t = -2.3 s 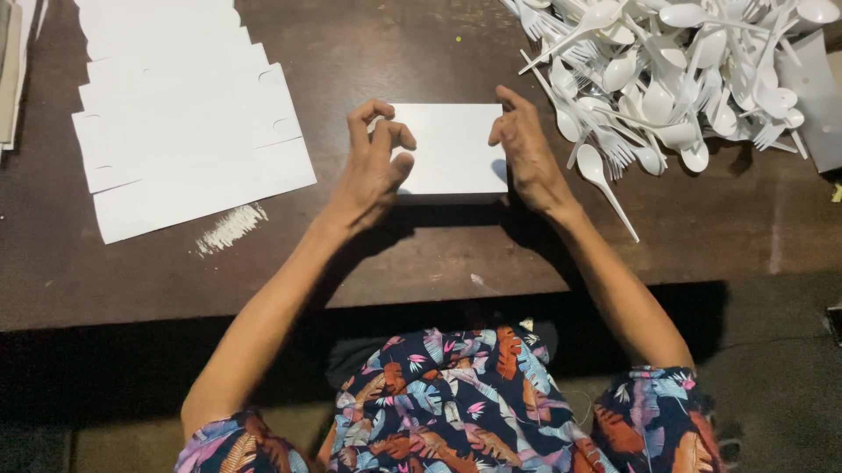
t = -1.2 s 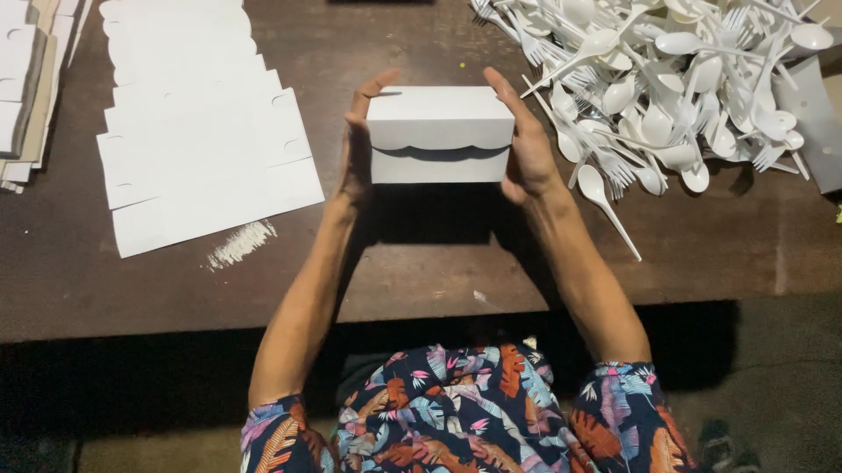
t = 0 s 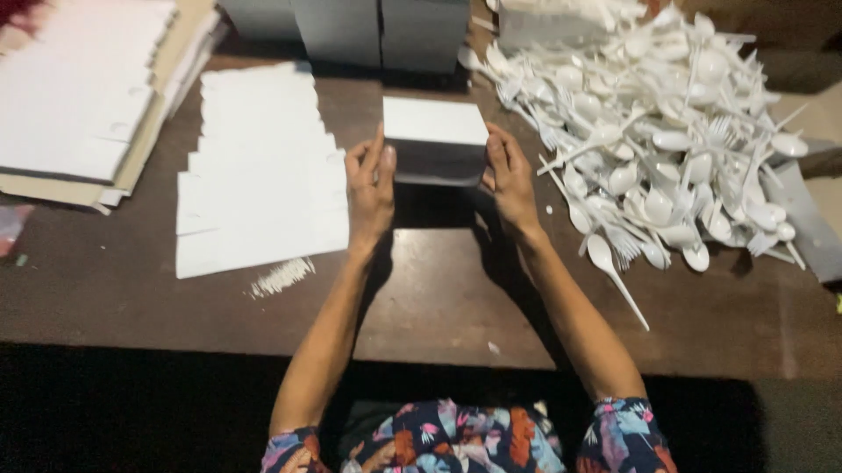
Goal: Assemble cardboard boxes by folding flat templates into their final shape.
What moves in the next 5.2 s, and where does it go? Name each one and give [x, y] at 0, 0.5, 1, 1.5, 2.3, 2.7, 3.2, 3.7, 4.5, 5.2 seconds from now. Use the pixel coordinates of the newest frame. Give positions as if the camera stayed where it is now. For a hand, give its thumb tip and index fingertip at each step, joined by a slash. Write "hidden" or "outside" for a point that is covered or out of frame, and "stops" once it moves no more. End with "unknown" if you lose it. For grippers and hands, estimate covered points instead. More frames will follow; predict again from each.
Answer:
assembled white cardboard box: [434, 139] [378, 59] [356, 6] outside outside outside [358, 23] [358, 23] hidden hidden
flat white and tan box template: [263, 171] [263, 171] [263, 171] [263, 171] [263, 171] [263, 171] [263, 171] [263, 171] [274, 227] [275, 210]
left hand: [390, 155]/[380, 129] [343, 129]/[312, 67] [313, 46]/outside [332, 42]/outside [349, 57]/outside [346, 61]/outside [296, 193]/[243, 163] [257, 255]/[182, 233] [227, 228]/[177, 253] [213, 222]/[205, 237]
right hand: [490, 136]/[486, 122] [437, 75]/[442, 62] [394, 55]/outside [381, 65]/outside [378, 79]/[396, 20] [376, 84]/[396, 26] [334, 214]/[361, 179] [335, 233]/[346, 188] [341, 217]/[344, 197] [313, 284]/[289, 256]

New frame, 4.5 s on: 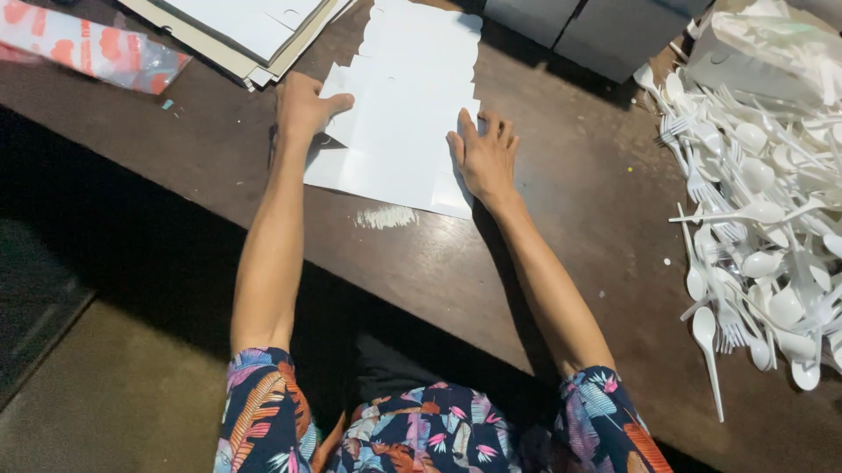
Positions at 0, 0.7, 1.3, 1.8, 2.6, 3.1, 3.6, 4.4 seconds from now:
flat white and tan box template: [405, 112] [413, 96] [440, 45] [610, 111] [634, 205] [619, 182] [618, 229] [630, 239]
left hand: [350, 103]/[306, 104] [340, 92]/[323, 106] [384, 150]/[364, 141] [407, 151]/[381, 111] [523, 170]/[530, 150] [570, 213]/[562, 158] [565, 238]/[575, 186] [538, 326]/[565, 275]
right hand: [452, 136]/[462, 118] [404, 186]/[394, 150] [474, 124]/[461, 86] [637, 140]/[626, 165] [584, 293]/[580, 299] [665, 233]/[655, 258] [600, 252]/[615, 210] [598, 264]/[613, 222]

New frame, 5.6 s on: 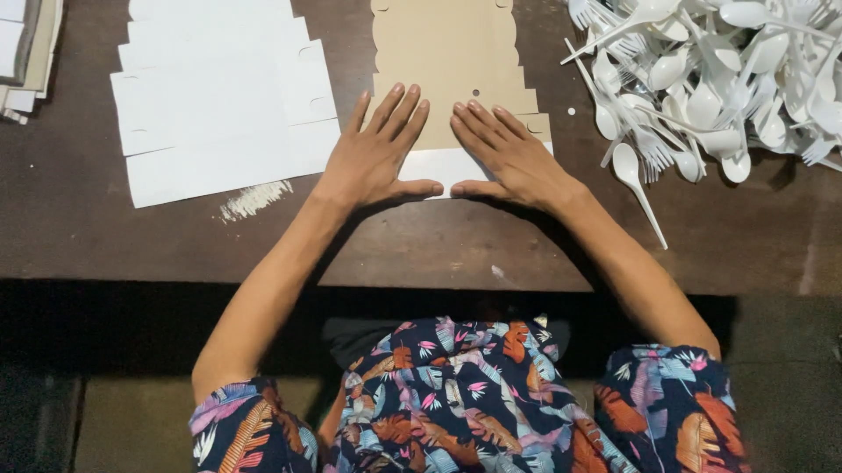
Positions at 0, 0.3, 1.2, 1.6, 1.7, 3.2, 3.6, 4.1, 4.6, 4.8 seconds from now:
flat white and tan box template: [445, 95] [453, 94] [463, 103] [465, 105] [462, 114] [453, 128] [453, 129] [465, 133] [462, 136] [461, 139]
left hand: [444, 190]/[427, 101] [440, 196]/[430, 104] [390, 207]/[390, 96] [379, 217]/[375, 159] [385, 226]/[369, 180] [437, 188]/[431, 105] [434, 192]/[430, 104] [466, 198]/[466, 118] [424, 205]/[427, 110] [423, 208]/[421, 114]
right hand: [456, 190]/[453, 118] [509, 184]/[519, 121] [521, 201]/[522, 148] [519, 210]/[527, 162] [533, 211]/[540, 171] [439, 188]/[442, 108] [476, 197]/[477, 121] [500, 201]/[508, 126] [435, 199]/[432, 114] [440, 213]/[435, 124]

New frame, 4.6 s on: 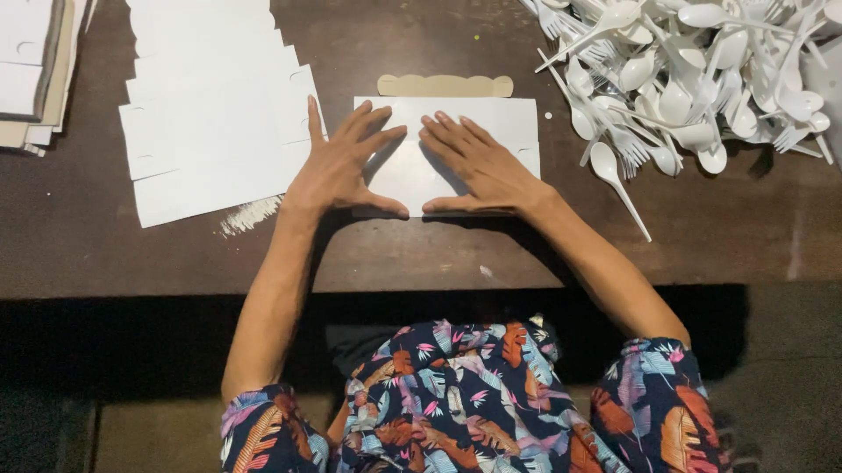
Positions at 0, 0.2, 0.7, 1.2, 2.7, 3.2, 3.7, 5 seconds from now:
flat white and tan box template: [445, 151] [444, 154] [446, 145] [442, 147] [463, 130] [456, 112] [449, 94] [457, 156]
left hand: [412, 218]/[410, 129] [412, 221]/[405, 133] [397, 199]/[386, 113] [397, 174]/[376, 94] [388, 190]/[424, 139] [404, 246]/[410, 199] [406, 189]/[393, 168] [435, 146]/[415, 94]
right hand: [422, 212]/[415, 132] [428, 226]/[419, 141] [499, 210]/[499, 130] [490, 185]/[493, 116] [487, 51]/[493, 44] unknown

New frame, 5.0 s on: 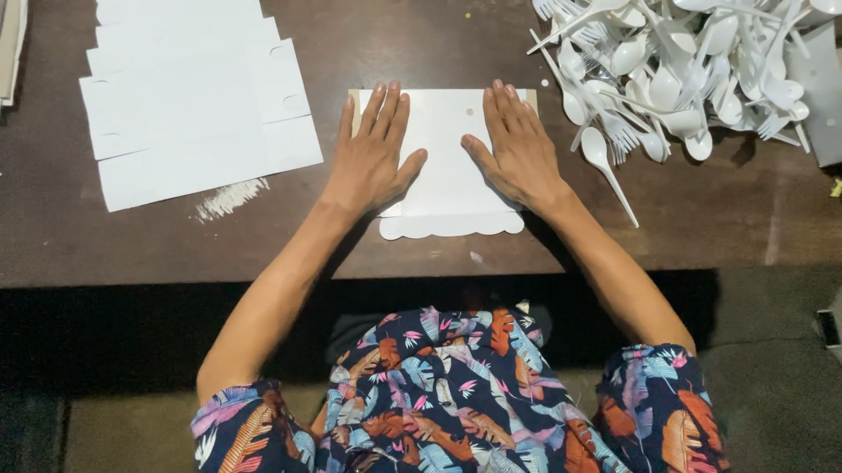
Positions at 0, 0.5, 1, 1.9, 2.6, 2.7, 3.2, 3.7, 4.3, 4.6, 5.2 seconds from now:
flat white and tan box template: [447, 160] [450, 164] [447, 165] [449, 166] [445, 166] [445, 166] [459, 178] [452, 166] [443, 175] stops
left hand: [424, 150]/[404, 95] [464, 150]/[469, 103] [431, 210]/[403, 95] [406, 230]/[404, 103] [408, 209]/[359, 147] [412, 206]/[369, 150] [437, 168]/[379, 113] [424, 173]/[404, 101] [419, 148]/[395, 94] [417, 155]/[395, 104] [452, 147]/[444, 96]
right hand: [463, 138]/[484, 90] [471, 141]/[489, 97] [436, 147]/[447, 95] [501, 163]/[496, 112] [490, 202]/[492, 118] [490, 202]/[491, 118] [491, 183]/[489, 116] [496, 164]/[496, 103] [480, 119]/[463, 85] [410, 138]/[392, 98] [474, 136]/[483, 90]

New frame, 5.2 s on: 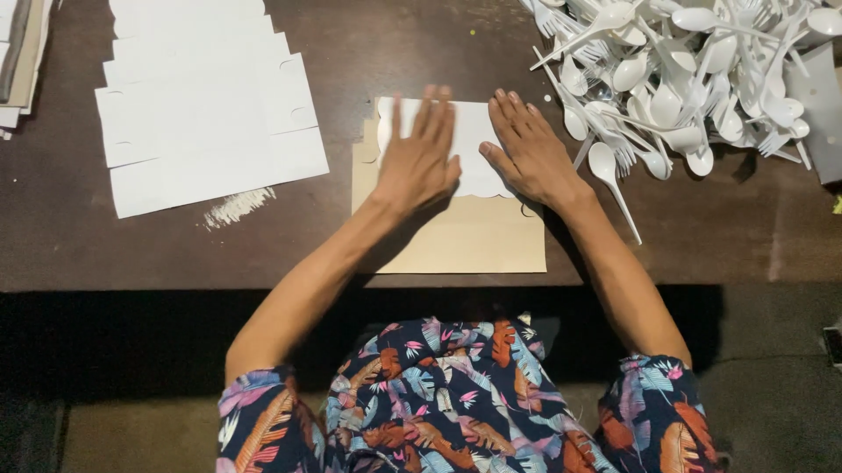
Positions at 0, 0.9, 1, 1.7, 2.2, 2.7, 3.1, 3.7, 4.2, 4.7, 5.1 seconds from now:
flat white and tan box template: [450, 187] [445, 191] [445, 190] [446, 215] [451, 206] [451, 243] [451, 239] [450, 232] [450, 233] [446, 234] [450, 223]
left hand: [457, 158]/[450, 108] [428, 191]/[405, 110] [425, 196]/[403, 111] [416, 177]/[408, 135] [418, 77]/[383, 84] [433, 148]/[428, 114] [443, 169]/[437, 119] [471, 162]/[472, 114] [429, 172]/[408, 113] [427, 172]/[401, 110] [429, 170]/[371, 100]
right hand: [479, 147]/[488, 103] [412, 161]/[405, 114] [420, 164]/[417, 114] [493, 184]/[485, 150] [479, 90]/[500, 63] [452, 155]/[466, 112] [443, 157]/[445, 114] [484, 155]/[494, 112] [464, 153]/[466, 110] [476, 131]/[478, 111] [460, 93]/[469, 85]

